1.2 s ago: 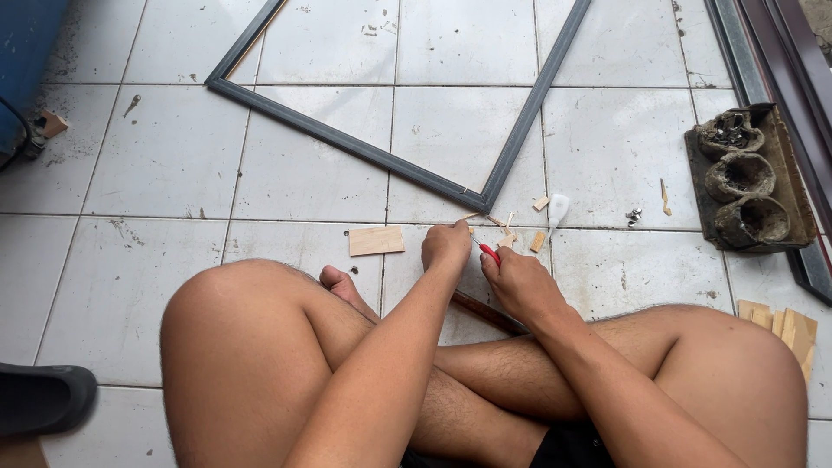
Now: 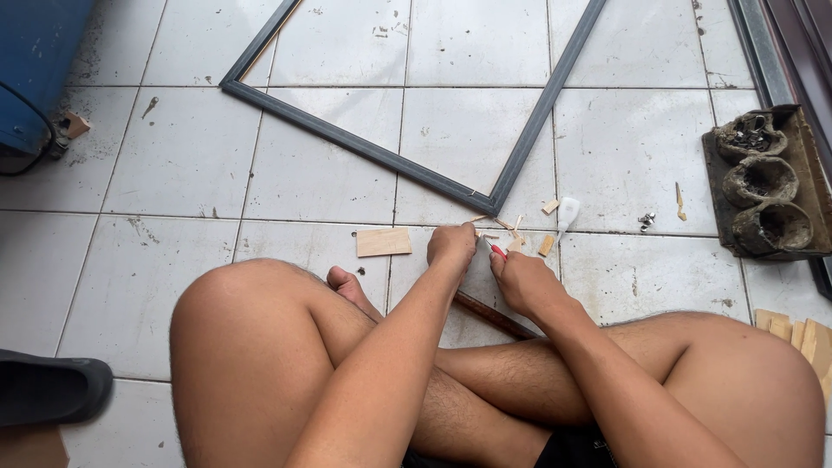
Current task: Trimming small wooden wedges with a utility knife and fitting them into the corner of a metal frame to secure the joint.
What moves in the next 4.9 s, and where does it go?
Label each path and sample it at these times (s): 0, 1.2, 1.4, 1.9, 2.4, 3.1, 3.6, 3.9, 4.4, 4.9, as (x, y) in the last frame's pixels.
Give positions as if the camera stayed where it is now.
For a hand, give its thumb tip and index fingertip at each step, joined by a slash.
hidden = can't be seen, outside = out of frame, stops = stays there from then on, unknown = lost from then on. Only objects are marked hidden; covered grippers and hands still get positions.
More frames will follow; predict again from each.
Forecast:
red utility knife: (498, 251) (535, 239) (534, 241) (524, 231) (498, 256) (496, 262) (493, 258) (515, 278) (557, 290) (511, 263)
small wooden wedge: hidden (491, 229) (490, 225) (495, 237) (474, 236) (474, 237) (474, 238) (474, 238) (484, 224) (495, 208)
hammer with wooden handle: (491, 315) (491, 315) (491, 315) (491, 315) (491, 315) (491, 315) (491, 315) (491, 315) (471, 270) (488, 284)
left hand: (466, 231)/(474, 245) (498, 241)/(493, 236) (498, 240)/(491, 232) (490, 236)/(490, 242) (462, 235)/(473, 248) (461, 233)/(470, 247) (463, 234)/(470, 246) (464, 234)/(471, 241) (474, 218)/(472, 224) (483, 210)/(489, 207)
right hand: (496, 255)/(507, 276) (509, 232)/(510, 239) (514, 229)/(511, 238) (500, 234)/(504, 250) (496, 260)/(505, 274) (491, 266)/(504, 281) (489, 261)/(500, 279) (514, 288)/(532, 284) (483, 286)/(480, 274) (514, 203)/(517, 191)

